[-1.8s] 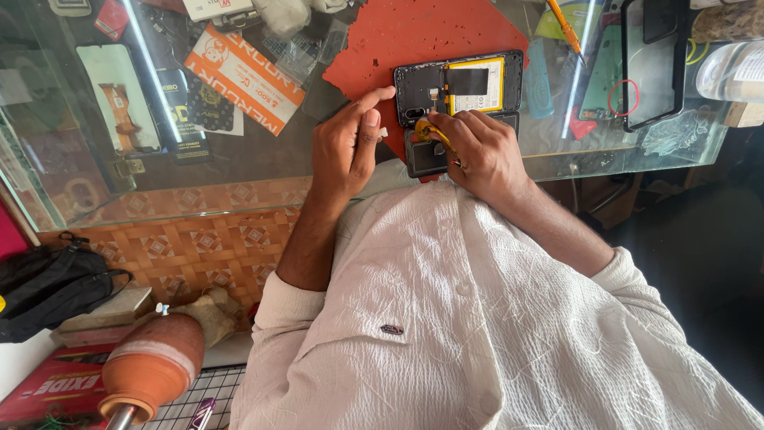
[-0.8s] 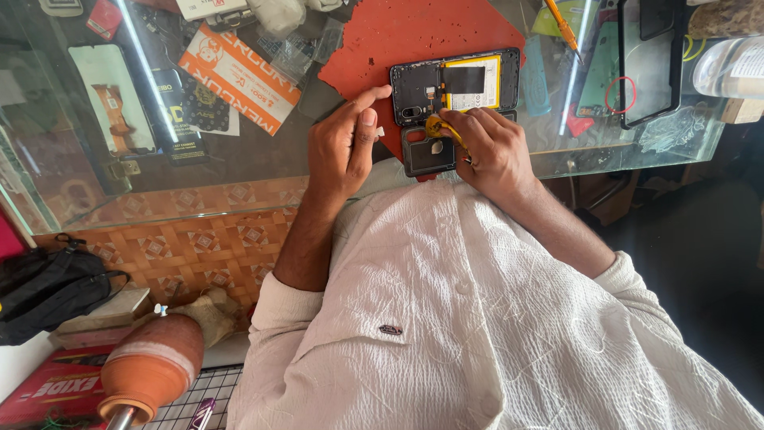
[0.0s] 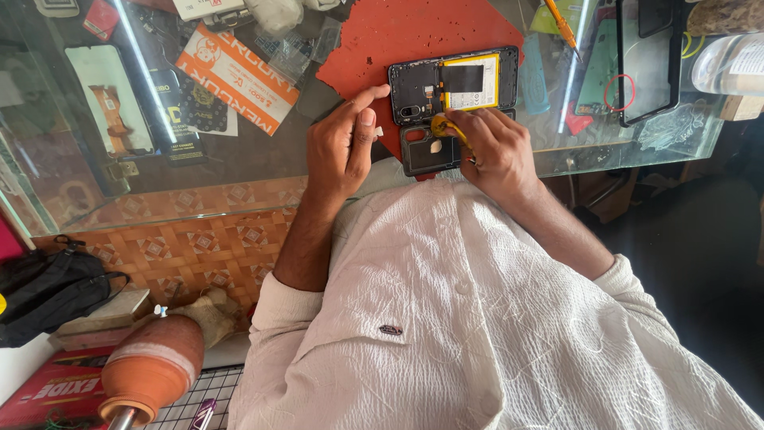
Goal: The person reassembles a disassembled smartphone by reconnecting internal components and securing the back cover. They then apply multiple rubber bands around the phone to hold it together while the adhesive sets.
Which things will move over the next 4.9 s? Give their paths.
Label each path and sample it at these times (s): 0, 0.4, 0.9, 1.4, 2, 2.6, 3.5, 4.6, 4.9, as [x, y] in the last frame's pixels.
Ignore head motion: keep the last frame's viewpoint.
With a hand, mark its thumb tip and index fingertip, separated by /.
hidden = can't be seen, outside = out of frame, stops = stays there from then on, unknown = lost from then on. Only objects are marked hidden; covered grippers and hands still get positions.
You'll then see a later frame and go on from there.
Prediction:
yellow glue tube: [449, 128] [468, 124] [482, 122] [512, 119] [539, 116] [544, 82] [545, 82] [415, 138] [425, 168]
small white glue cap: [378, 133] [378, 132] [377, 131] [378, 132] [377, 131] [378, 133] [379, 134] [487, 142] [471, 158]
left hand: [370, 106]/[383, 89] [369, 106]/[382, 89] [368, 106]/[381, 89] [367, 107]/[381, 90] [367, 107]/[381, 91] [368, 109]/[382, 95] [368, 110]/[381, 103] [436, 166]/[405, 135] [456, 182]/[432, 143]
right hand: [467, 142]/[453, 113] [483, 134]/[472, 111] [495, 130]/[487, 109] [524, 127]/[517, 107] [551, 128]/[547, 108] [561, 99]/[555, 78] [560, 92]/[558, 79] [477, 149]/[482, 130] [475, 161]/[485, 149]

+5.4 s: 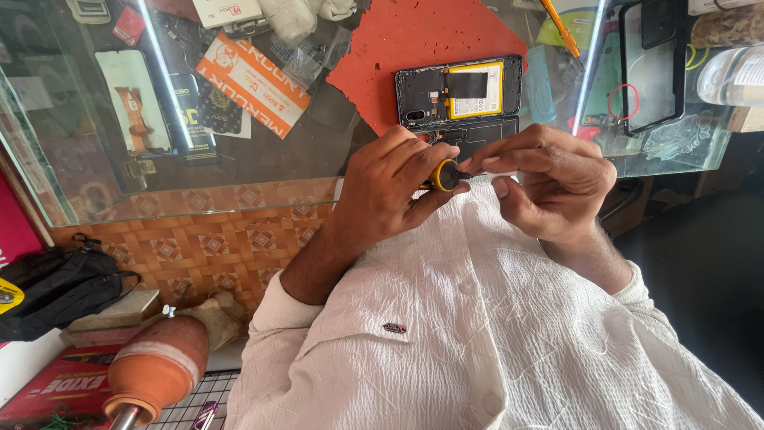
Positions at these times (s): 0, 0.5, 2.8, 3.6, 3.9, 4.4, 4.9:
left hand: [466, 194]/[452, 148] [467, 194]/[451, 147] [401, 143]/[386, 115] [421, 190]/[417, 133] [420, 190]/[418, 150] [422, 185]/[413, 149] [413, 180]/[416, 145]
right hand: [495, 173]/[488, 163] [489, 172]/[483, 163] outside [686, 105]/[679, 95] [669, 108]/[659, 102] [465, 139]/[472, 129] [447, 142]/[455, 134]

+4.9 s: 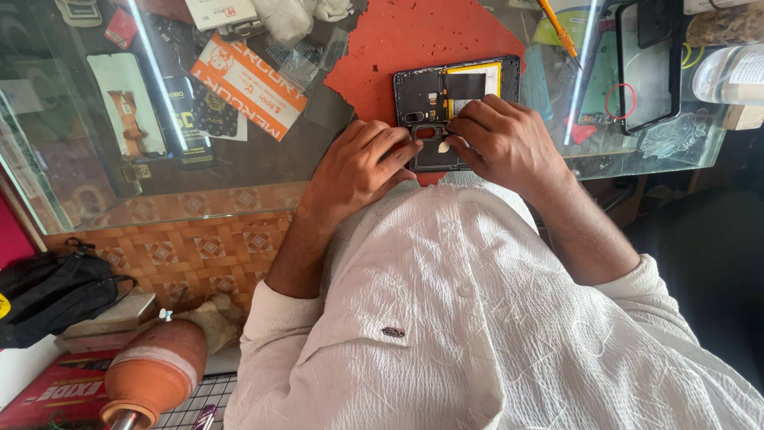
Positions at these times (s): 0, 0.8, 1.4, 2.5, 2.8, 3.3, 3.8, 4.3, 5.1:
left hand: [415, 180]/[418, 144] [413, 177]/[416, 161] [413, 172]/[412, 155] [421, 174]/[413, 157] stops
right hand: [449, 141]/[457, 132] [453, 132]/[457, 125] [439, 109]/[440, 99] [444, 110]/[445, 97] [444, 111]/[447, 98] [445, 111]/[445, 101] [440, 111]/[445, 100] [442, 110]/[449, 101] [439, 117]/[453, 104]

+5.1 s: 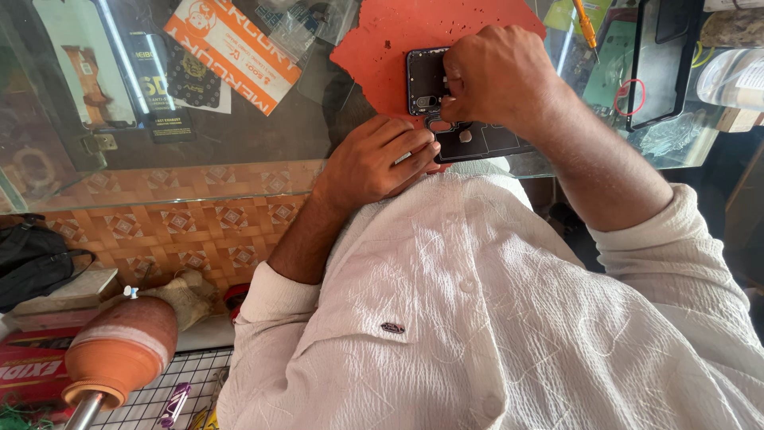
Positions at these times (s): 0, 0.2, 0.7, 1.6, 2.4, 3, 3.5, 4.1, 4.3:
smartphone body: [468, 79] [468, 79] [468, 79] [468, 79] [470, 84] [471, 85] [470, 86] [464, 84] [465, 96]
blue phone back cover: [489, 137] [491, 137] [492, 139] [503, 131] [470, 83] [471, 83] [470, 85] [464, 101] [464, 112]
left hand: [442, 170]/[435, 148] [443, 169]/[437, 148] [441, 171]/[438, 151] [440, 150]/[436, 137] [412, 93]/[392, 63] [423, 123]/[419, 77] [419, 129]/[424, 79] [441, 125]/[439, 62] [433, 111]/[454, 92]
right hand: [451, 105]/[467, 93] [465, 87]/[473, 75] [471, 128]/[458, 110] [593, 63]/[576, 48] [494, 121]/[490, 80] [496, 117]/[489, 84] [497, 129]/[488, 90] [503, 91]/[490, 74] [499, 103]/[484, 89]

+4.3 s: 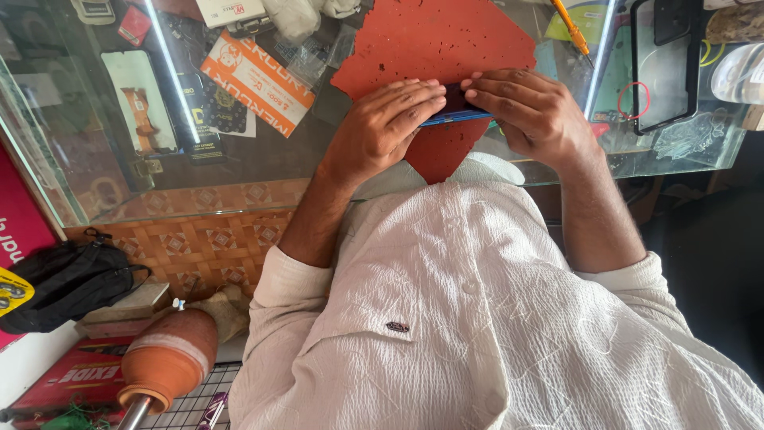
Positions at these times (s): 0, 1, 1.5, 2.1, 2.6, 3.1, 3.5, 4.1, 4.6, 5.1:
smartphone body: [454, 102] [458, 104] [457, 105] [458, 107] [464, 105] [480, 116] [459, 116] [468, 125] [473, 139] [463, 137]
blue phone back cover: [455, 117] [457, 118] [457, 118] [457, 119] [464, 117] [479, 119] [458, 119] [467, 133] [472, 145] [463, 139]
left hand: [426, 118]/[441, 98] [426, 133]/[421, 102] [420, 130]/[410, 125] [409, 126]/[410, 120] [408, 122]/[405, 125] [425, 157]/[402, 73] [425, 134]/[398, 83] [434, 152]/[414, 117] [434, 151]/[429, 133] [449, 152]/[441, 134]
right hand: [490, 106]/[472, 95] [473, 110]/[473, 106] [473, 110]/[473, 107] [474, 116]/[477, 107] [506, 103]/[506, 92] [504, 117]/[532, 123] [537, 106]/[552, 86] [501, 132]/[523, 106] [503, 141]/[526, 123] [473, 143]/[493, 105]

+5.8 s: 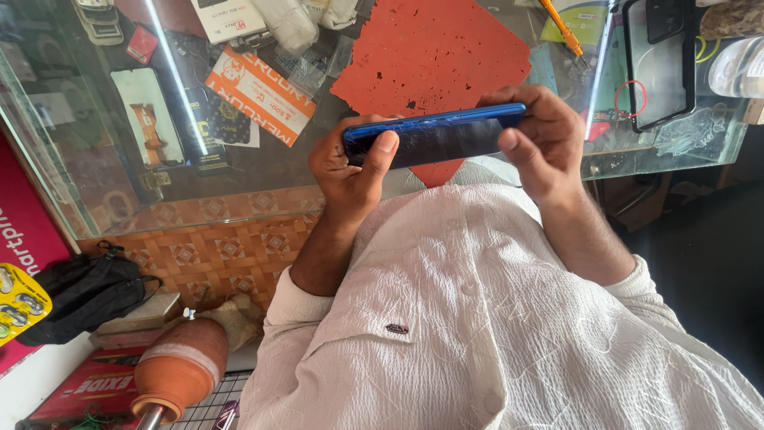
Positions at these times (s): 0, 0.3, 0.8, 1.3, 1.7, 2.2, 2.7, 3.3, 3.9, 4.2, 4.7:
smartphone body: [433, 133] [437, 139] [438, 89] [404, 99] [401, 95] [464, 131] [403, 137] [477, 174] [490, 170] [439, 156] [458, 162]
blue phone back cover: [433, 139] [437, 143] [437, 91] [401, 101] hidden hidden hidden hidden hidden hidden hidden
red rubber band: [630, 98] [630, 98] [630, 98] [630, 98] [630, 98] [568, 126] [495, 156] [500, 195] [497, 174] [538, 115] [552, 109]
left hand: [390, 135]/[388, 124] [389, 136]/[388, 128] [408, 137]/[406, 81] [443, 123]/[399, 60] [412, 115]/[429, 66] [473, 161]/[496, 113] [403, 155]/[436, 138] [472, 179]/[480, 161] [491, 177]/[490, 186] [412, 131]/[461, 130] [440, 154]/[475, 147]
right hand: [508, 131]/[499, 103] [498, 130]/[502, 123] [492, 122]/[500, 113] [447, 166]/[451, 152] [613, 124]/[629, 115] [568, 119]/[574, 124] [645, 164]/[623, 166] [485, 203]/[502, 128] [489, 188]/[516, 154] [709, 101]/[664, 135] [526, 126]/[544, 59]

